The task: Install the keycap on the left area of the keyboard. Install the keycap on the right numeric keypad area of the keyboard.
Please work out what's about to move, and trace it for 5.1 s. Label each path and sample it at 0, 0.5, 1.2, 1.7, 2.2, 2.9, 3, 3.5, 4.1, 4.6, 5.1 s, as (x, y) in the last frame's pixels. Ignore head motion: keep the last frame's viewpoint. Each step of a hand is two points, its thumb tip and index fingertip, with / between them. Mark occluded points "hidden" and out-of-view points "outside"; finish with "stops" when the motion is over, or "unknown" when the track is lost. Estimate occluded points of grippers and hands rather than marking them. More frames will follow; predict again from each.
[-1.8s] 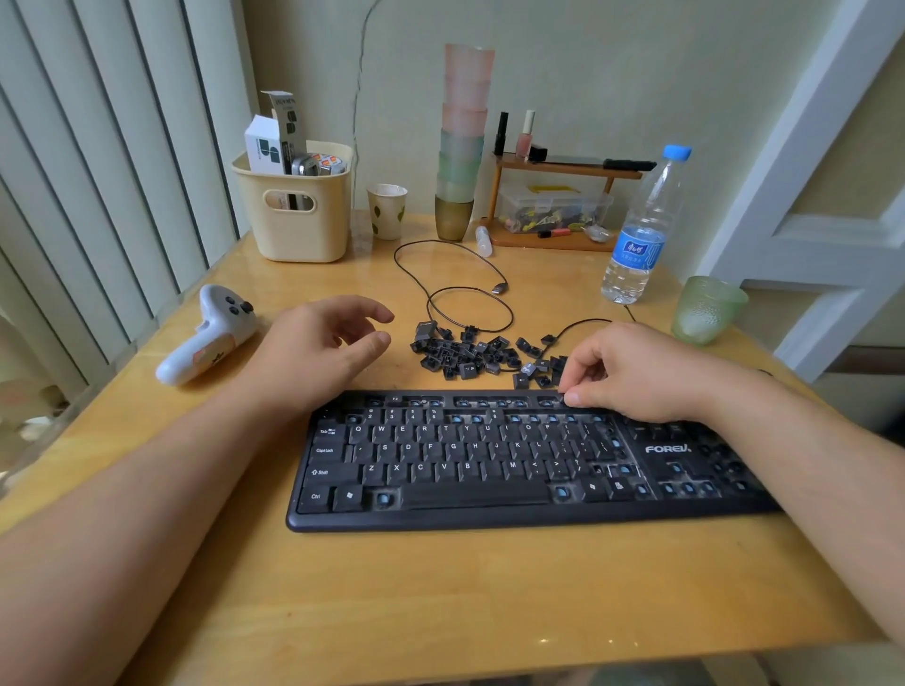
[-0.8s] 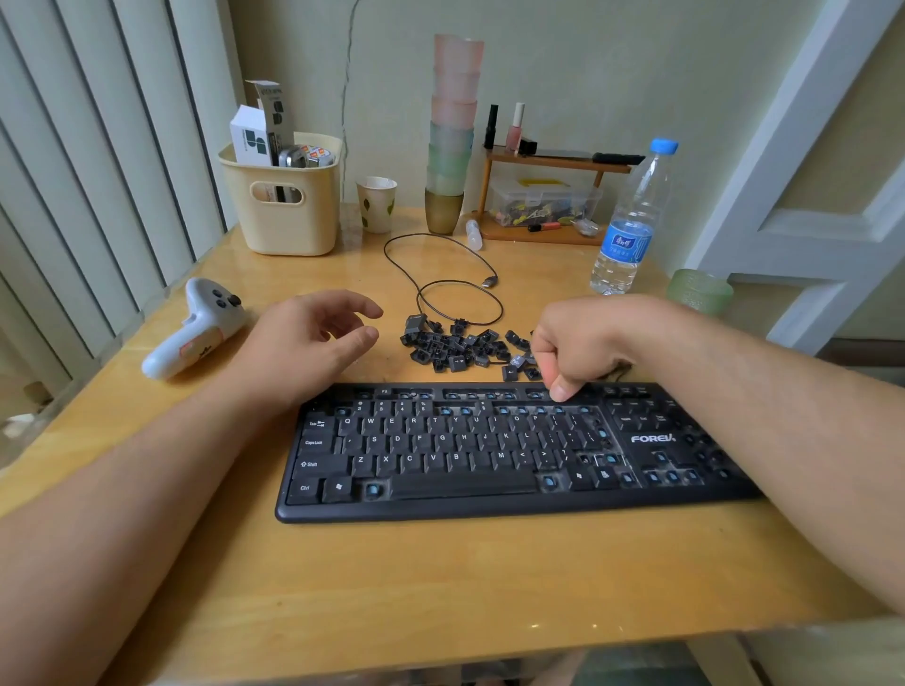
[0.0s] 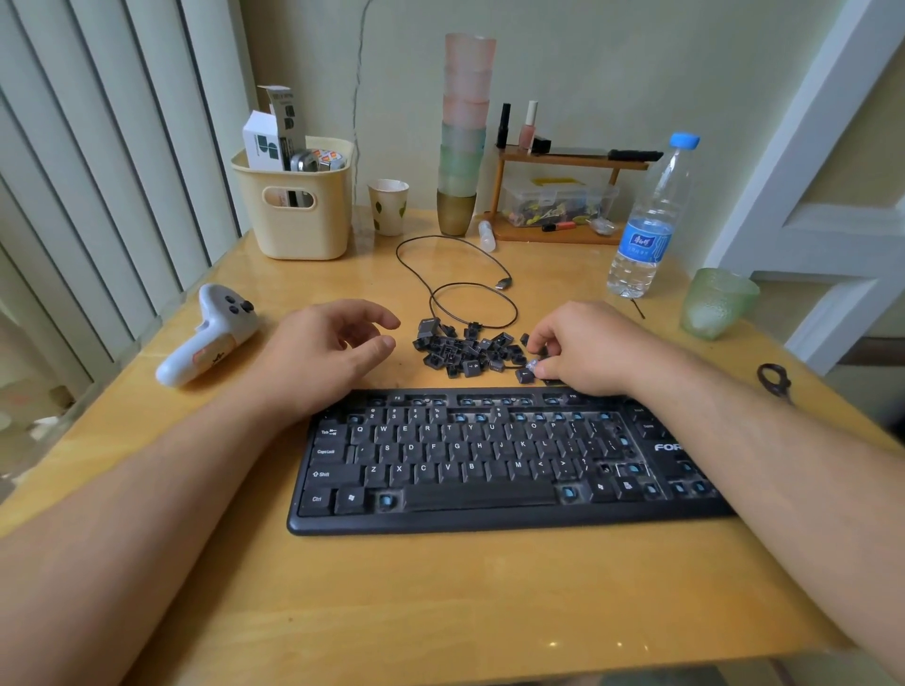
black number keycap: (533, 365) (491, 361) (411, 352) (419, 348) (436, 361) (837, 442) (816, 449) (786, 450) (780, 459) stops
left hand: (393, 336)/(398, 326) (393, 334)/(400, 326) (419, 339)/(418, 350) (406, 338)/(413, 358) (436, 353)/(426, 364) (736, 472)/(733, 453) (763, 485)/(754, 460) (786, 508)/(769, 447) (788, 517)/(765, 448) (785, 515)/(769, 442) (786, 513)/(775, 437)
right hand: (529, 366)/(523, 351) (531, 365)/(525, 366) (415, 354)/(416, 348) (427, 366)/(417, 335) (437, 371)/(427, 362) (819, 458)/(820, 436) (798, 464)/(797, 444) (774, 462)/(767, 444) (767, 454)/(766, 450) (765, 459)/(777, 456) (767, 455)/(774, 455)

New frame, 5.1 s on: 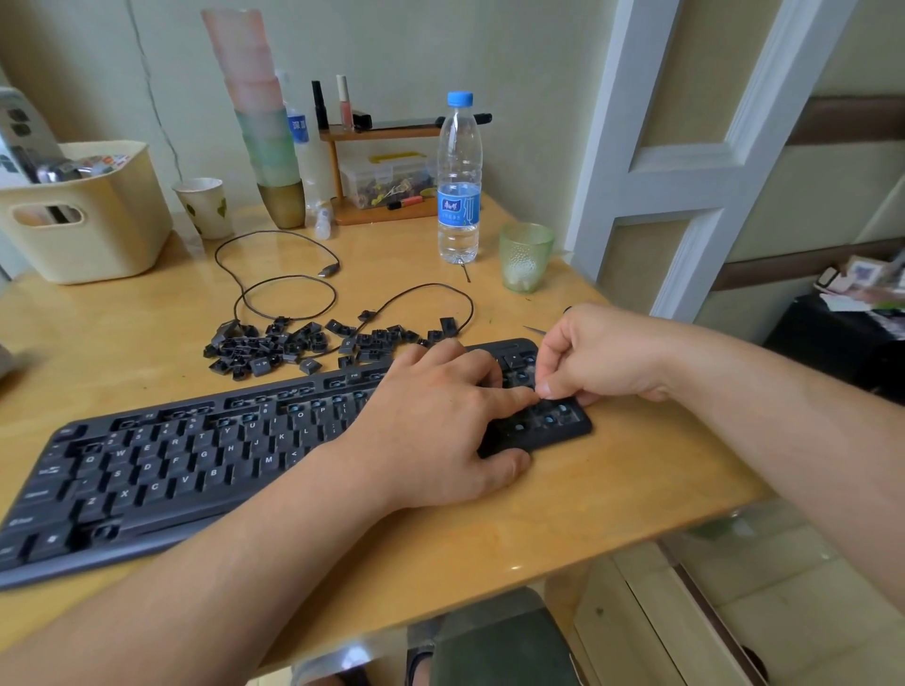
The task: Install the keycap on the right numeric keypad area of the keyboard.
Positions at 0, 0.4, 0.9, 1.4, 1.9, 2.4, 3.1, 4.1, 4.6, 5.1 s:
black arrow keycap: hidden hidden hidden hidden hidden (342, 341) (319, 320) (310, 279) (331, 293) (475, 435)
left hand: (529, 449)/(535, 377) (507, 429)/(506, 369) (497, 424)/(493, 370) (453, 404)/(467, 374) (371, 352)/(389, 343) (310, 343)/(339, 337) (310, 307)/(303, 287) (292, 284)/(295, 253) (314, 289)/(318, 257) (419, 399)/(437, 389)
right hand: (542, 395)/(540, 394) (541, 391)/(537, 393) (540, 395)/(536, 388) (542, 396)/(544, 385) (476, 357)/(477, 357) (350, 351)/(356, 345) (317, 339)/(303, 305) (315, 294)/(302, 269) (324, 302)/(320, 292) (466, 454)/(463, 441)

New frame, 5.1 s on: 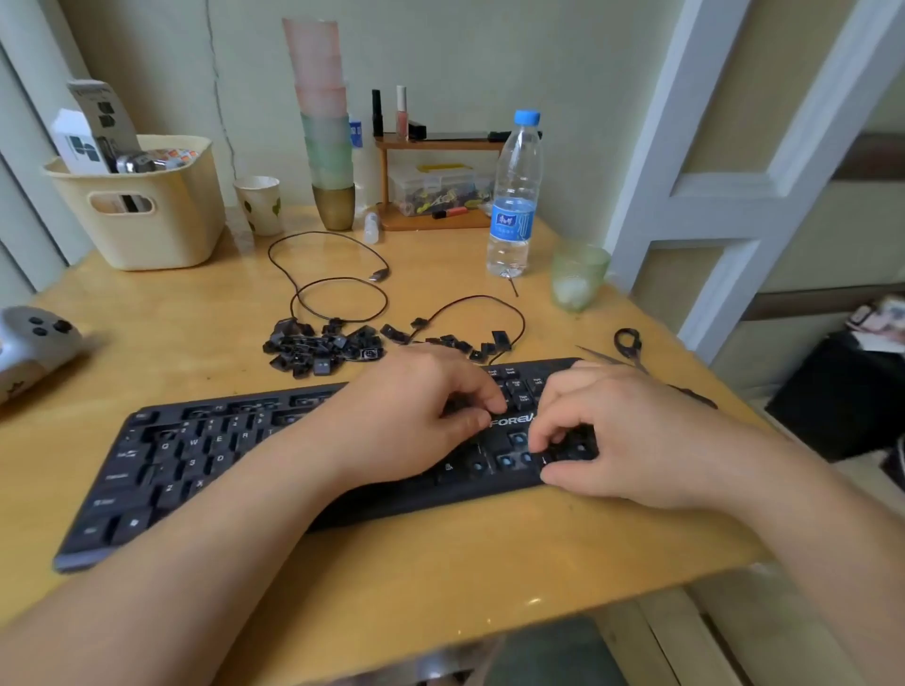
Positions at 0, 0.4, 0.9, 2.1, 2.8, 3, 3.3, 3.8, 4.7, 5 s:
black arrow keycap: (544, 454) (534, 451) (527, 449) (517, 357) (517, 359) (511, 355) (509, 366) (512, 371) (504, 454) (505, 457)
left hand: (488, 413)/(506, 404) (490, 419)/(505, 407) (495, 427)/(511, 408) (504, 373)/(506, 363) (499, 360)/(513, 357) (493, 350)/(510, 350) (491, 355)/(510, 344) (500, 381)/(502, 367) (465, 359)/(468, 345) (468, 364)/(470, 348)
right hand: (535, 473)/(531, 458) (528, 462)/(521, 448) (521, 460)/(514, 439) (512, 389)/(494, 329) (499, 397)/(511, 350) (516, 375)/(517, 335) (505, 391)/(506, 347) (514, 393)/(503, 358) (502, 461)/(496, 448) (505, 459)/(502, 451)

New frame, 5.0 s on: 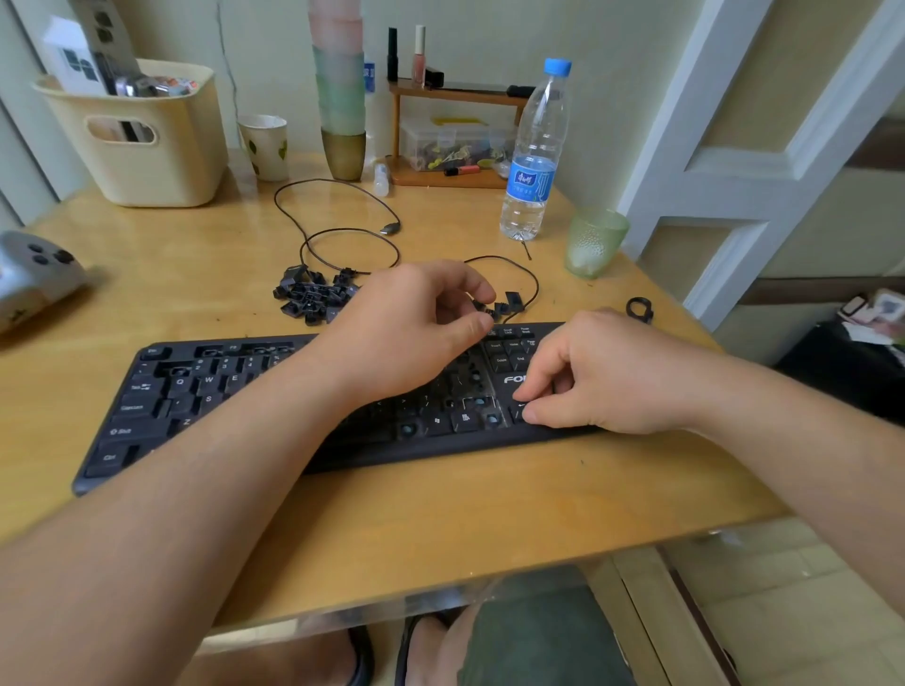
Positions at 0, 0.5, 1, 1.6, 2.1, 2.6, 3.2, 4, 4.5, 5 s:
black number keycap: hidden hidden hidden hidden hidden (425, 235) (435, 227) (439, 231) (448, 234) (481, 276)
left hand: (491, 317)/(493, 302) (490, 317)/(495, 301) (491, 333)/(504, 318) (377, 264)/(401, 269) (341, 271)/(360, 268) (399, 235)/(406, 217) (424, 241)/(427, 217) (427, 227)/(442, 221) (428, 232)/(461, 228) (468, 267)/(487, 295)
right hand: (522, 413)/(518, 405) (522, 412)/(516, 403) (526, 402)/(529, 405) (507, 299)/(513, 297) (428, 321)/(392, 315) (425, 248)/(417, 222) (442, 245)/(428, 211) (428, 256)/(439, 212) (420, 252)/(460, 224) (481, 281)/(480, 270)

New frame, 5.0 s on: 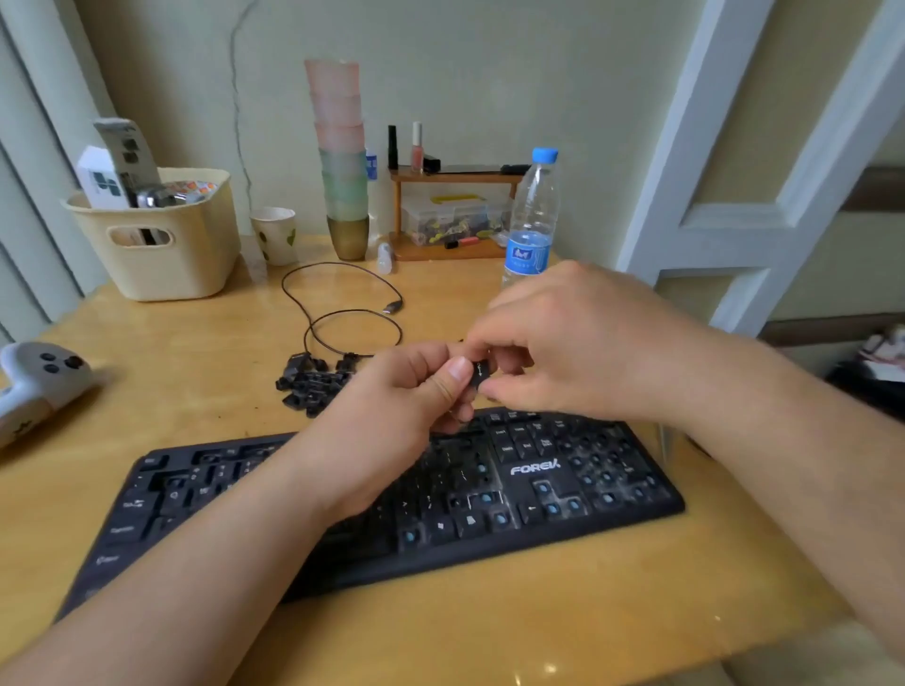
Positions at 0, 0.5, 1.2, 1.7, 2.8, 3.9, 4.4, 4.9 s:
black number keycap: (479, 373) (653, 445) (615, 469) (612, 474) (615, 474) hidden (614, 473) (614, 473)
left hand: (465, 364)/(487, 390) (559, 479)/(571, 452) (577, 507)/(578, 469) (582, 514)/(580, 470) (586, 516)/(577, 468) (525, 460)/(538, 445) (525, 461)/(535, 443) (502, 426)/(511, 412)
right hand: (479, 382)/(477, 370) (650, 459)/(645, 441) (613, 485)/(604, 466) (603, 469)/(606, 471) (606, 471)/(622, 461) (603, 489)/(619, 508) (569, 368)/(573, 375) (520, 351)/(509, 350)

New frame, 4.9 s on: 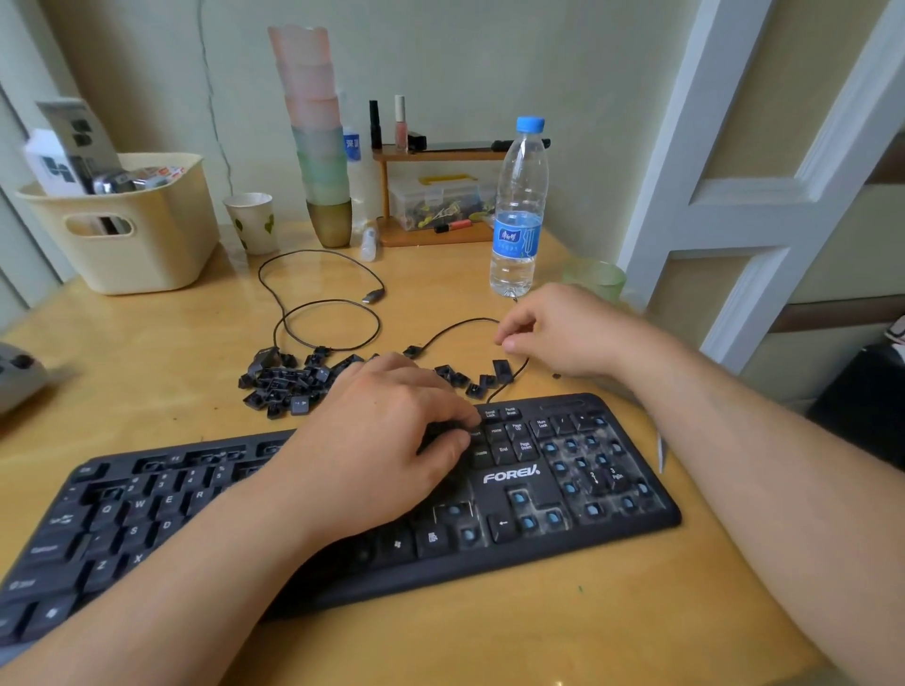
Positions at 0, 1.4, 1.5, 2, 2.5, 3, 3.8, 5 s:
long black keycap: (502, 371) (474, 316) (475, 324) (469, 352) (441, 360) (499, 392) (638, 434) (622, 447)
left hand: (469, 429)/(484, 412) (451, 345)/(450, 328) (457, 349)/(448, 327) (481, 388)/(476, 307) (475, 398)/(444, 331) (503, 398)/(502, 393) (521, 367)/(537, 363) (518, 387)/(540, 377)
right hand: (502, 341)/(491, 341) (471, 338)/(476, 341) (475, 342)/(464, 345) (480, 367)/(444, 369) (447, 359)/(437, 329) (509, 420)/(471, 364) (650, 454)/(627, 428) (628, 449)/(606, 423)

